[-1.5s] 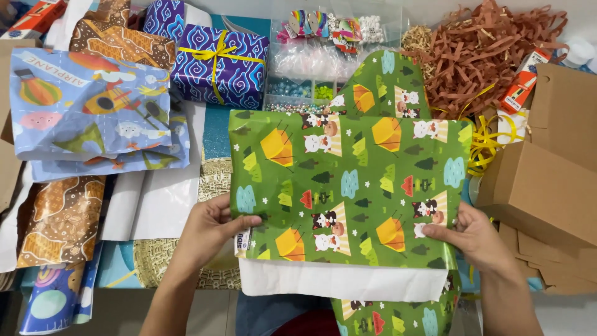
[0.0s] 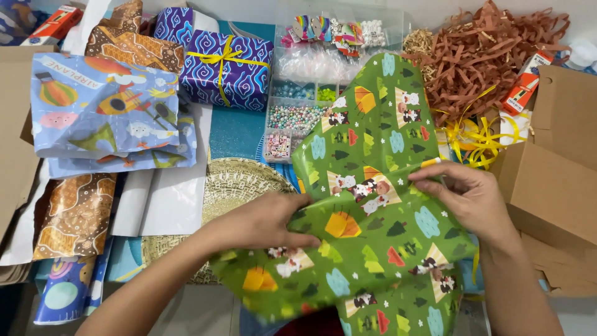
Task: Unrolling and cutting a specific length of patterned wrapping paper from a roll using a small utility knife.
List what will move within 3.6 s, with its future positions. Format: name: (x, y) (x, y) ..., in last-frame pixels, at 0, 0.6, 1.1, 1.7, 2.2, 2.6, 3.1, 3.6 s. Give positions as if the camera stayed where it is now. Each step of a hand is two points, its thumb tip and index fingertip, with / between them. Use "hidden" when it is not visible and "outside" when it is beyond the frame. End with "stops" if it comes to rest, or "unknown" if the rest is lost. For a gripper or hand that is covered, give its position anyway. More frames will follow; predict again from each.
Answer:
folded green camping-print wrapping paper: (347, 238) (304, 186) (89, 97) (139, 101) stops
irregular cut sheet of green camping-print wrapping paper: (381, 140) (381, 140) (381, 140) (381, 140) (378, 198) (379, 193) (380, 190) (390, 182)
left hand: (316, 247)/(313, 209) (210, 200)/(216, 182) (36, 123)/outside (287, 229)/(270, 194) (336, 260)/(305, 208) stops
right hand: (419, 186)/(412, 177) (439, 172)/(434, 158) (443, 208)/(434, 197) (457, 238)/(464, 218) (447, 225)/(455, 200) (452, 224)/(458, 196) (441, 227)/(446, 198) (428, 240)/(428, 208)

